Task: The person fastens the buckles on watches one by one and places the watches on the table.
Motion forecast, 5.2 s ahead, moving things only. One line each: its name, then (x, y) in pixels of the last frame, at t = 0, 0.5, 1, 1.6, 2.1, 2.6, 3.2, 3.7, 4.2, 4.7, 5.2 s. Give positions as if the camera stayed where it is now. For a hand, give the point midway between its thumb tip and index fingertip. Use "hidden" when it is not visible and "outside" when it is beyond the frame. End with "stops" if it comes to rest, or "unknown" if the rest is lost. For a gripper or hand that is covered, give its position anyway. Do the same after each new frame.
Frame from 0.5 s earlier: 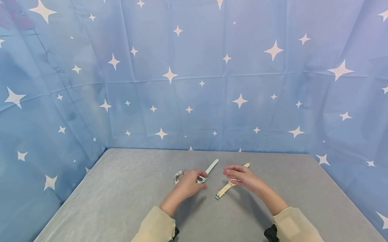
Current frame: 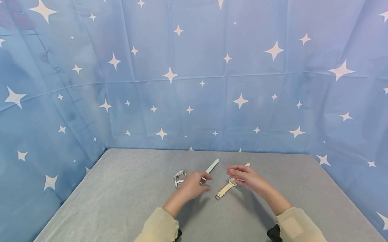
left hand: (215, 185) (218, 187) (221, 189) (223, 191) (224, 191) (226, 192) (227, 192) (228, 193) (228, 194) stops
right hand: (234, 171) (236, 171) (238, 171) (241, 172) (242, 171) unknown

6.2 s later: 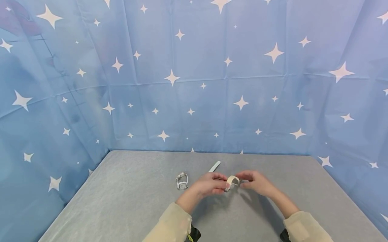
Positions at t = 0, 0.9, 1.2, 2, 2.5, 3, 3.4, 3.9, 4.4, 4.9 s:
cream yellow watch: (233, 182) (230, 175) (228, 176) (220, 174) (220, 173) (218, 175) (215, 178) (212, 177) stops
left hand: (235, 184) (228, 178) (226, 176) (221, 174) (219, 174) (214, 171) (210, 173) (204, 170) (202, 165) (199, 165)
right hand: (242, 182) (240, 179) (238, 181) (228, 181) (227, 182) (228, 184) (228, 185) (235, 178) (237, 171) (236, 167)

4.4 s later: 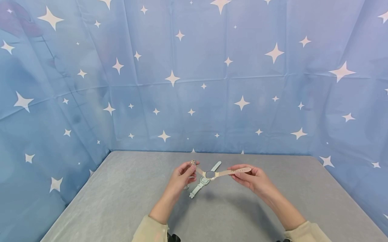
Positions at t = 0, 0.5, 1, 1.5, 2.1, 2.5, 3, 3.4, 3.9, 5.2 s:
cream yellow watch: (210, 176) (211, 177) (213, 179) (215, 180) (215, 176) (215, 179) (215, 182) (216, 184) (218, 184) (220, 185)
left hand: (202, 166) (200, 165) (200, 166) (200, 166) (196, 165) (198, 165) (201, 165) (203, 166) (207, 168) (218, 175)
right hand: (238, 171) (237, 167) (238, 164) (239, 163) (241, 160) (239, 160) (235, 164) (232, 167) (228, 173) (223, 182)

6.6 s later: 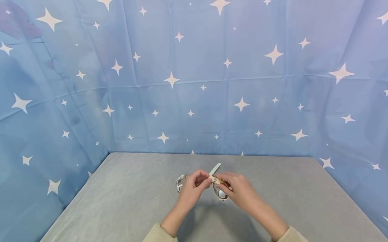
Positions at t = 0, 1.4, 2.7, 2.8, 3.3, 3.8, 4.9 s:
left hand: (217, 180) (211, 179) (209, 178) (209, 178) (207, 178) (207, 178) (217, 183)

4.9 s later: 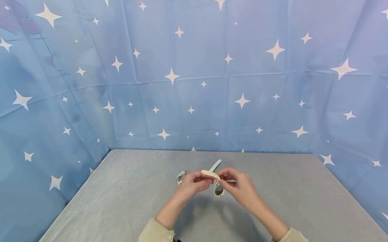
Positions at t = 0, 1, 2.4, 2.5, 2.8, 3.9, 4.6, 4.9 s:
cream yellow watch: (218, 186) (214, 193) (212, 194) (212, 194) (211, 194) stops
left hand: (217, 180) (222, 184) (221, 185) stops

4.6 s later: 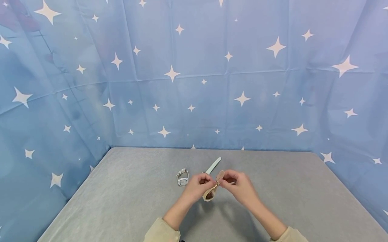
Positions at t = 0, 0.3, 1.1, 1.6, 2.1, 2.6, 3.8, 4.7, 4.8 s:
cream yellow watch: (210, 192) (209, 193) (208, 192) (211, 193) (211, 195) (211, 195) (216, 192) (217, 188) (217, 188)
right hand: (223, 182) (222, 181) (219, 185) (221, 187) (220, 189) (221, 189) (217, 191) (219, 186) (220, 186)

